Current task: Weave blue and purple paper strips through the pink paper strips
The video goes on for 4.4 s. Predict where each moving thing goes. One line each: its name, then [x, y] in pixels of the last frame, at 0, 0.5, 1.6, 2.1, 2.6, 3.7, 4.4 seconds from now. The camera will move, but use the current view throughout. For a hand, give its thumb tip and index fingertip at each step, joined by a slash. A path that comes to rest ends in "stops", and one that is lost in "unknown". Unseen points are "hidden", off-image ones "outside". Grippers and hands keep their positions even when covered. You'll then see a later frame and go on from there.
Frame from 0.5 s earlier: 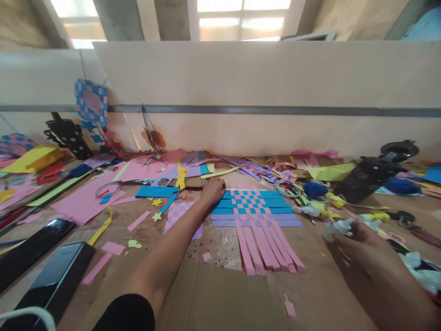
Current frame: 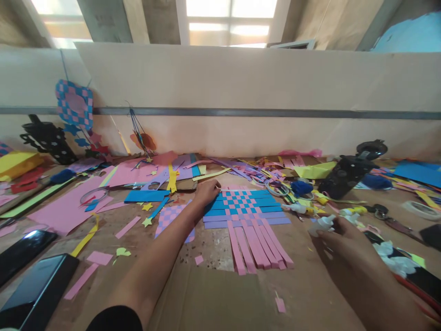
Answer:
left hand: [218, 189]/[220, 189] [218, 188]/[218, 190] [224, 180]/[226, 181] [221, 174]/[224, 181] [221, 176]/[224, 181] [232, 184]/[227, 180] [229, 188]/[228, 174]
right hand: [315, 229]/[318, 223] [339, 218]/[348, 207] [233, 199]/[233, 194] [233, 201]/[233, 194] [240, 200]/[240, 192] [254, 191]/[250, 188] [253, 189]/[248, 187]

